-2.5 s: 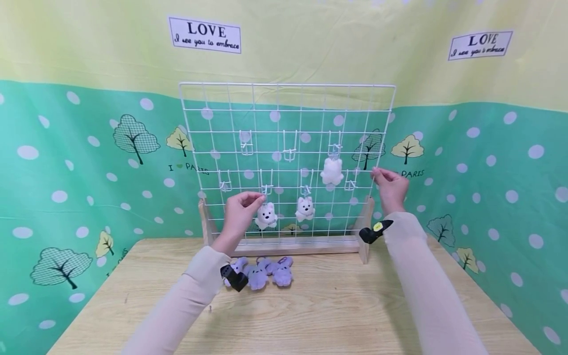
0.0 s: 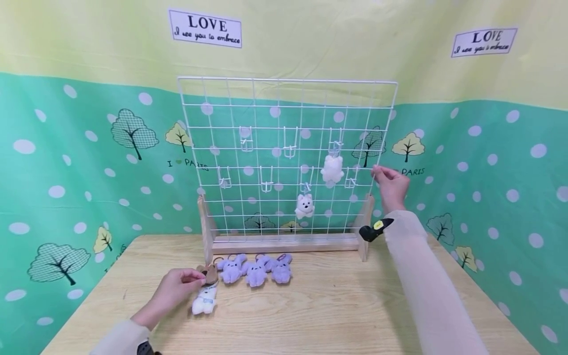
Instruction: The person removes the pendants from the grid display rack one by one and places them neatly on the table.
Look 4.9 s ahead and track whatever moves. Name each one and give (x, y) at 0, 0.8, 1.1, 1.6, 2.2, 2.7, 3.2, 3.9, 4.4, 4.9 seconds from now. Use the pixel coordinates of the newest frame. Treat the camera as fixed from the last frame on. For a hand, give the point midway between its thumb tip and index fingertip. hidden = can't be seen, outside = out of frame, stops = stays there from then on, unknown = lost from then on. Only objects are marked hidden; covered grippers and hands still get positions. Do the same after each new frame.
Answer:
white plush dog pendant: (304, 206) (304, 206) (304, 206) (306, 206) (308, 205) (307, 205) (309, 207) (308, 213) (290, 236) (258, 269)
left hand: (199, 284) (274, 232) (294, 212) (301, 193) (304, 189) (305, 188) (307, 191) (307, 196) (286, 218) (251, 254)

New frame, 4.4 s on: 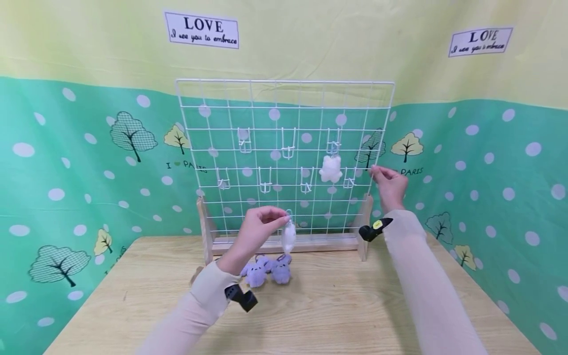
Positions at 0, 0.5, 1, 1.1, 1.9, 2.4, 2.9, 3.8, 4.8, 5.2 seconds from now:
white plush dog pendant: (288, 237) (256, 270) (231, 304) (229, 311) (221, 309) (226, 304) (231, 304) stops
left hand: (285, 219) (250, 255) (224, 291) (221, 298) (221, 290) (225, 285) (227, 281) (281, 215) (328, 157) (330, 149)

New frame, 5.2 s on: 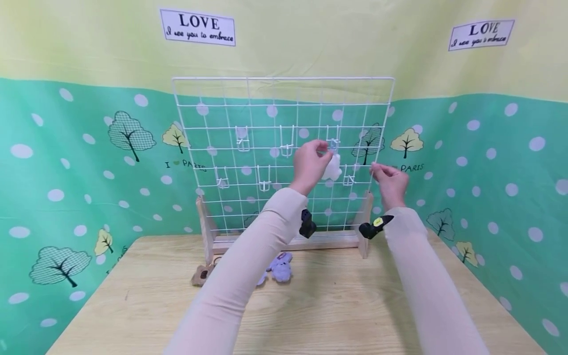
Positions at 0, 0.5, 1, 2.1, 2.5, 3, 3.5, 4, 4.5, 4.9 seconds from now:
white plush dog pendant: (332, 168) (335, 167) (336, 168) (325, 196) (303, 217) (279, 246) (265, 277) (260, 301) (254, 312) (252, 306)
left hand: (329, 147) (332, 143) (335, 144) (323, 172) (299, 198) (272, 233) (256, 265) (253, 290) (247, 299) (248, 291)

